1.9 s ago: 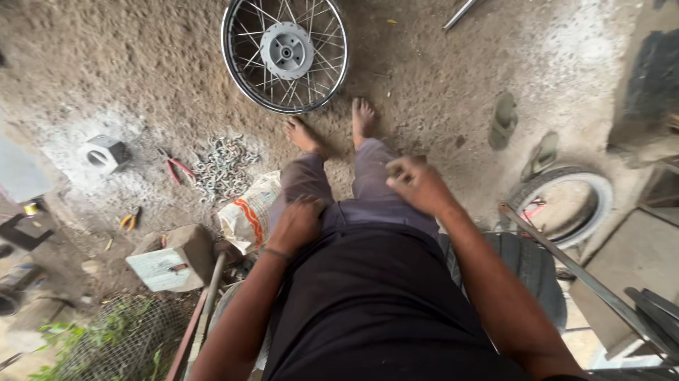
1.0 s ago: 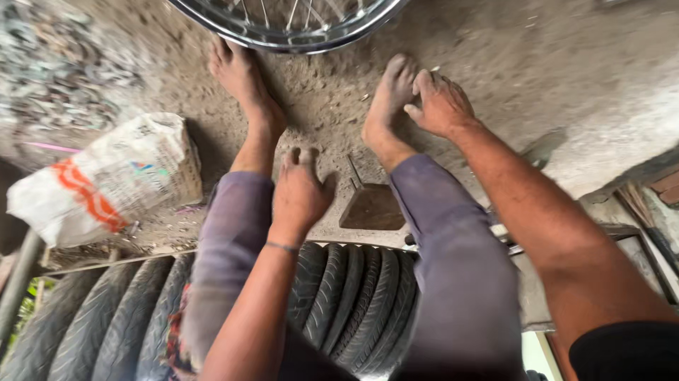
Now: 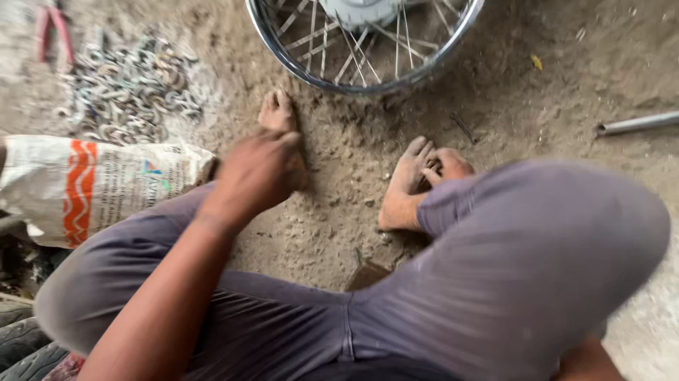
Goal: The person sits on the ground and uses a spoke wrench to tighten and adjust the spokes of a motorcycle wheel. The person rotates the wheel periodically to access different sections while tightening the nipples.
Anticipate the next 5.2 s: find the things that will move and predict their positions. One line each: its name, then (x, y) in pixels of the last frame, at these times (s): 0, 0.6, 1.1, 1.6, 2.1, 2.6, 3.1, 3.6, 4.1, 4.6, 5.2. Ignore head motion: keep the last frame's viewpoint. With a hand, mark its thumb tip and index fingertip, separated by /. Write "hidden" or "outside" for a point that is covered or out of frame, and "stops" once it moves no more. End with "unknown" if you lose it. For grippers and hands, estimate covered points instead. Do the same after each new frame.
chrome spoked motorcycle wheel: (364, 13) (325, 55) (338, 76) (344, 93) (351, 104) (343, 113) (347, 113) (350, 114) (346, 104) (349, 97) (349, 99)
small metal spoke wrench: (463, 127) (463, 127) (435, 174) (450, 165) (447, 162) (445, 163) (447, 162) (446, 164) (447, 166) (403, 177) (402, 175)
left hand: (293, 167)/(297, 144) (317, 128)/(318, 131) (371, 178)/(369, 178) (355, 138)/(353, 144) (380, 160)/(371, 154) (336, 141)/(341, 143) (370, 149)/(359, 150) (372, 160)/(375, 159) (393, 149)/(399, 149) (400, 151)/(400, 148) (399, 153)/(396, 153)
right hand: (425, 169)/(435, 158) (441, 170)/(448, 159) (436, 169)/(446, 160) (446, 174)/(454, 165) (444, 175)/(450, 170) (443, 175)/(449, 169) (445, 174)/(451, 169) (444, 174)/(450, 169) (445, 176)/(451, 169) (408, 158)/(403, 158) (411, 158)/(405, 161)

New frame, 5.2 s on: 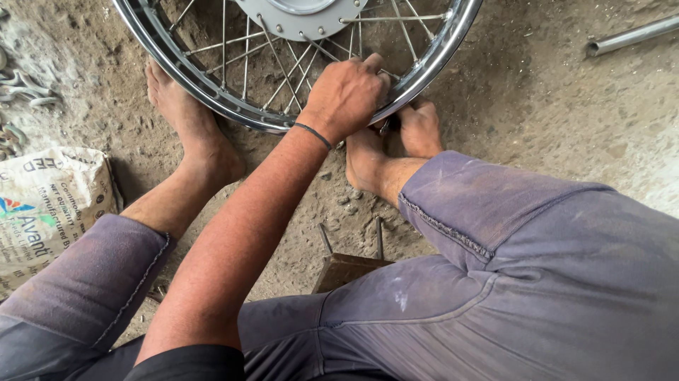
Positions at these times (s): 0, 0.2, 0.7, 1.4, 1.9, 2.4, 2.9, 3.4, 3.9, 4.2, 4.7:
chrome spoked motorcycle wheel: (300, 8) (302, 11) (306, 17) (306, 12) outside outside outside outside outside outside outside
small metal spoke wrench: (385, 125) (403, 118) (406, 112) hidden hidden hidden hidden hidden hidden hidden hidden
left hand: (373, 90)/(370, 89) (379, 67)/(377, 64) (361, 73)/(370, 60) (391, 80)/(391, 68) (387, 68)/(394, 59) (383, 78)/(388, 71) (383, 81)/(389, 74) (387, 84)/(390, 78) stops
right hand: (391, 97)/(382, 100) (413, 89)/(402, 92) (410, 89)/(405, 88) (431, 68)/(421, 63) (437, 71)/(429, 66) (446, 61)/(437, 58) (446, 57)/(437, 53) (448, 54)/(437, 50) (445, 61)/(437, 54) (448, 61)/(437, 58) (441, 64)/(434, 56)

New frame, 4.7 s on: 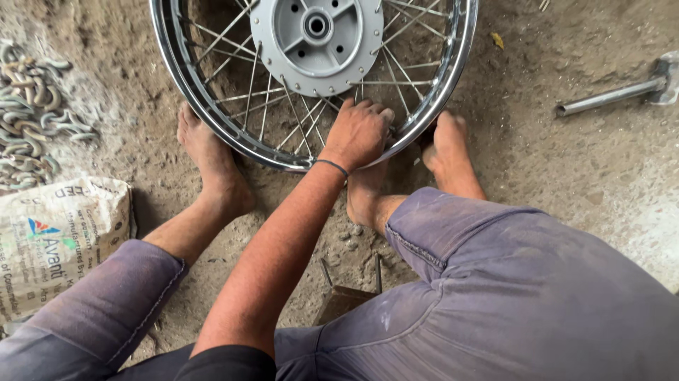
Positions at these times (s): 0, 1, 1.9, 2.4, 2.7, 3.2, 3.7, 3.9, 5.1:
chrome spoked motorcycle wheel: (316, 25) (311, 23) (294, 34) (294, 27) (290, 29) (292, 30) stops
small metal spoke wrench: hidden (460, 103) (414, 118) (417, 61) (400, 124) (406, 102) (415, 123) (412, 128) (432, 76)
left hand: (383, 127)/(384, 124) (363, 143)/(367, 140) (393, 107)/(388, 99) (385, 101)/(388, 93) (388, 104)/(391, 93) (385, 101)/(387, 96) (387, 104)/(387, 101) (389, 105)/(387, 102) (397, 79)/(402, 81)
right hand: (432, 110)/(425, 103) (457, 117)/(466, 98) (406, 114)/(409, 110) (409, 57)/(416, 53) (392, 124)/(397, 116) (406, 90)/(407, 99) (414, 119)/(416, 113) (404, 123)/(408, 118) (438, 68)/(436, 67)

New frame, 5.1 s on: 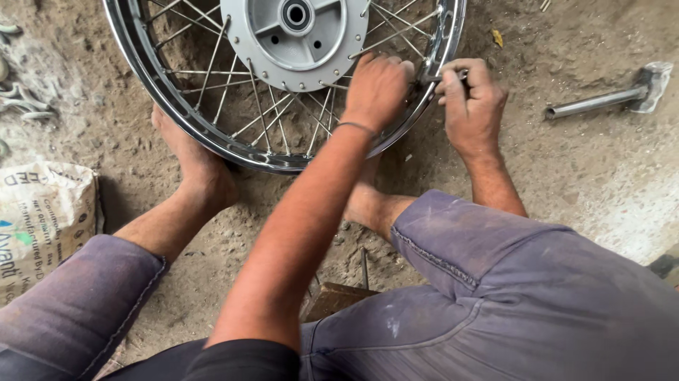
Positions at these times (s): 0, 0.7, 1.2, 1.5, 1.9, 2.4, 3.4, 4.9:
chrome spoked motorcycle wheel: (296, 15) (299, 11) (298, 15) (301, 10) (297, 15) (314, 15) (312, 28) (307, 22)
small metal spoke wrench: (443, 77) (421, 47) (430, 83) (409, 106) (406, 102) (409, 100) (412, 98) (405, 120)
left hand: (402, 75)/(406, 78) (392, 91)/(400, 85) (395, 94)/(405, 82) (398, 92)/(407, 77) (395, 93)/(396, 90) (405, 93)/(407, 89) (401, 111)/(408, 89) (397, 107)/(409, 90)
right hand: (450, 70)/(448, 68) (416, 36)/(425, 29) (420, 82)/(425, 80) (401, 111)/(407, 99) (400, 109)/(405, 99) (414, 96)/(416, 81) (407, 103)/(405, 86) (397, 131)/(402, 120)

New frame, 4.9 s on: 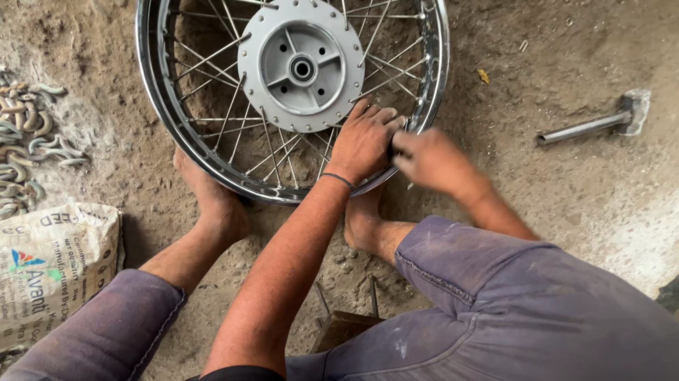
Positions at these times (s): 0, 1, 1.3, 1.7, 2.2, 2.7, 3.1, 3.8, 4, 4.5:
small metal spoke wrench: (399, 148) (420, 115) (398, 155) (419, 99) (425, 127) (414, 124) (414, 88) (406, 123) (403, 140) (418, 97)
right hand: (392, 160)/(396, 149) (413, 118)/(414, 116) (398, 166)/(400, 154) (437, 79)/(436, 84) (418, 124)/(422, 120) (410, 125)/(414, 121) (413, 85)/(417, 83) (405, 122)/(407, 121) (397, 145)/(404, 130) (412, 87)/(418, 87)

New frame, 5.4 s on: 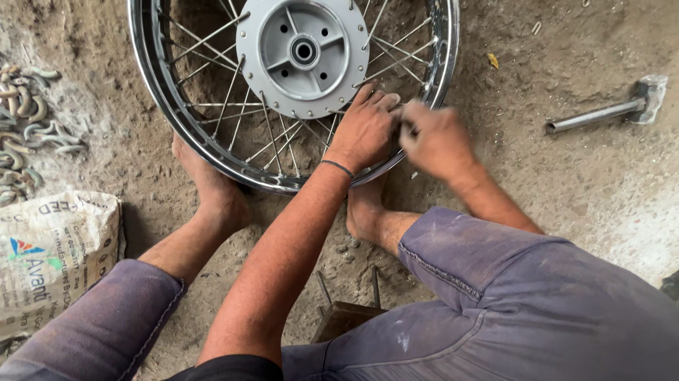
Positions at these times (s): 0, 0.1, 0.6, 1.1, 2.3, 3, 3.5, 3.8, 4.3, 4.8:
small metal spoke wrench: (406, 125) (405, 135) (416, 95) (425, 97) (417, 92) (407, 132) (421, 87) (424, 104) (413, 109) (420, 93)
left hand: (393, 128)/(401, 115) (391, 130)/(400, 117) (387, 126)/(401, 113) (389, 122)/(399, 112) (388, 120)/(402, 107) (391, 126)/(402, 108) (389, 120)/(403, 96) (391, 125)/(403, 101) stops
right hand: (407, 126)/(409, 118) (397, 140)/(404, 122) (416, 77)/(416, 79) (435, 72)/(432, 74) (419, 64)/(420, 67) (399, 143)/(402, 132) (428, 61)/(428, 58) (438, 96)/(445, 96) (417, 104)/(427, 103) (418, 74)/(422, 74)

